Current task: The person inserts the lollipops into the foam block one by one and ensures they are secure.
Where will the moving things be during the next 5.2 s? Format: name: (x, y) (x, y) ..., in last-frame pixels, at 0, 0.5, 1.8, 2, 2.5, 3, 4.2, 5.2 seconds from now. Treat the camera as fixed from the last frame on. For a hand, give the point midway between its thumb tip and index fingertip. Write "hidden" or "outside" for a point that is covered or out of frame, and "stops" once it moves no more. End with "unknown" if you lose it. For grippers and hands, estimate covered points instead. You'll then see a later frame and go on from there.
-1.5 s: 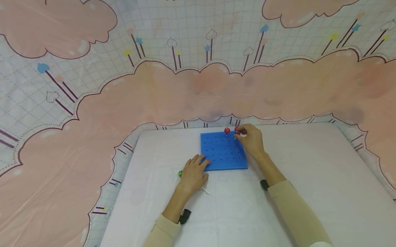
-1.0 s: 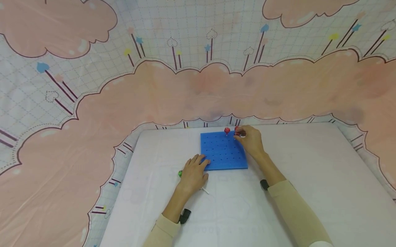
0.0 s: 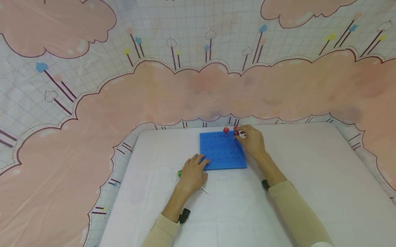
right hand: (232, 133) (234, 134) (249, 146) (251, 148) (254, 155) (253, 162) (256, 167) (257, 165)

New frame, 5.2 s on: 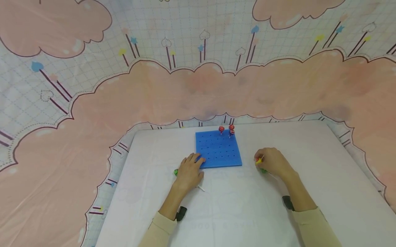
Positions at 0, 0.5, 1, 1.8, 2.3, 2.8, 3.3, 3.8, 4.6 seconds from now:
yellow and red lollipop: (259, 161) (258, 158) (255, 154) (253, 151) (251, 149) (248, 146) (245, 144) (241, 142) (237, 139)
right hand: (251, 162) (251, 160) (248, 156) (245, 152) (244, 150) (242, 147) (239, 145) (235, 143) (232, 139)

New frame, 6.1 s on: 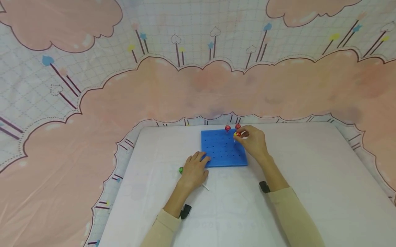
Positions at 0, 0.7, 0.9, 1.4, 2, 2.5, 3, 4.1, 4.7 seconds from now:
right hand: (232, 134) (229, 133) (228, 132) (227, 131) (226, 131) (225, 133) (225, 134) (233, 133) (243, 139)

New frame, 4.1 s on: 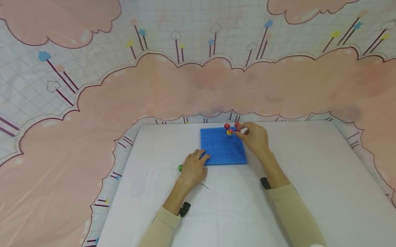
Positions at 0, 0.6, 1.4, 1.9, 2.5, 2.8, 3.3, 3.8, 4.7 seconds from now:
green and red lollipop: hidden (269, 168) (269, 168) (269, 168) (271, 169) (271, 171) (272, 171) (271, 168) (261, 156)
right hand: (233, 131) (242, 137) (252, 148) (258, 159) (261, 166) (261, 168) (264, 170) (263, 166) (252, 154)

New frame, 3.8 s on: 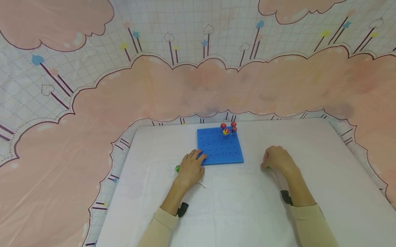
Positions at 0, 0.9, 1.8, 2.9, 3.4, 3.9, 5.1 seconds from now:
green and red lollipop: (267, 167) (257, 154) (247, 140) (237, 135) (236, 134) (236, 135) (234, 138)
right hand: (259, 165) (248, 153) (239, 140) (230, 135) (229, 135) (229, 135) (232, 139)

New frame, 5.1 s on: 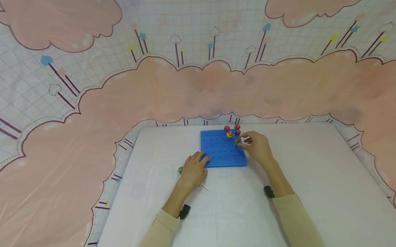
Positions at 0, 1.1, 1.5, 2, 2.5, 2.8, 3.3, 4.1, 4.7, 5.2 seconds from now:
green lollipop: hidden hidden (195, 156) (194, 154) (192, 150) (192, 146) (196, 140) (203, 138) (203, 138) (204, 140)
left hand: (204, 164) (200, 158) (194, 156) (194, 156) (191, 151) (192, 147) (196, 140) (202, 137) (203, 138) (204, 140)
right hand: (236, 141) (238, 155) stops

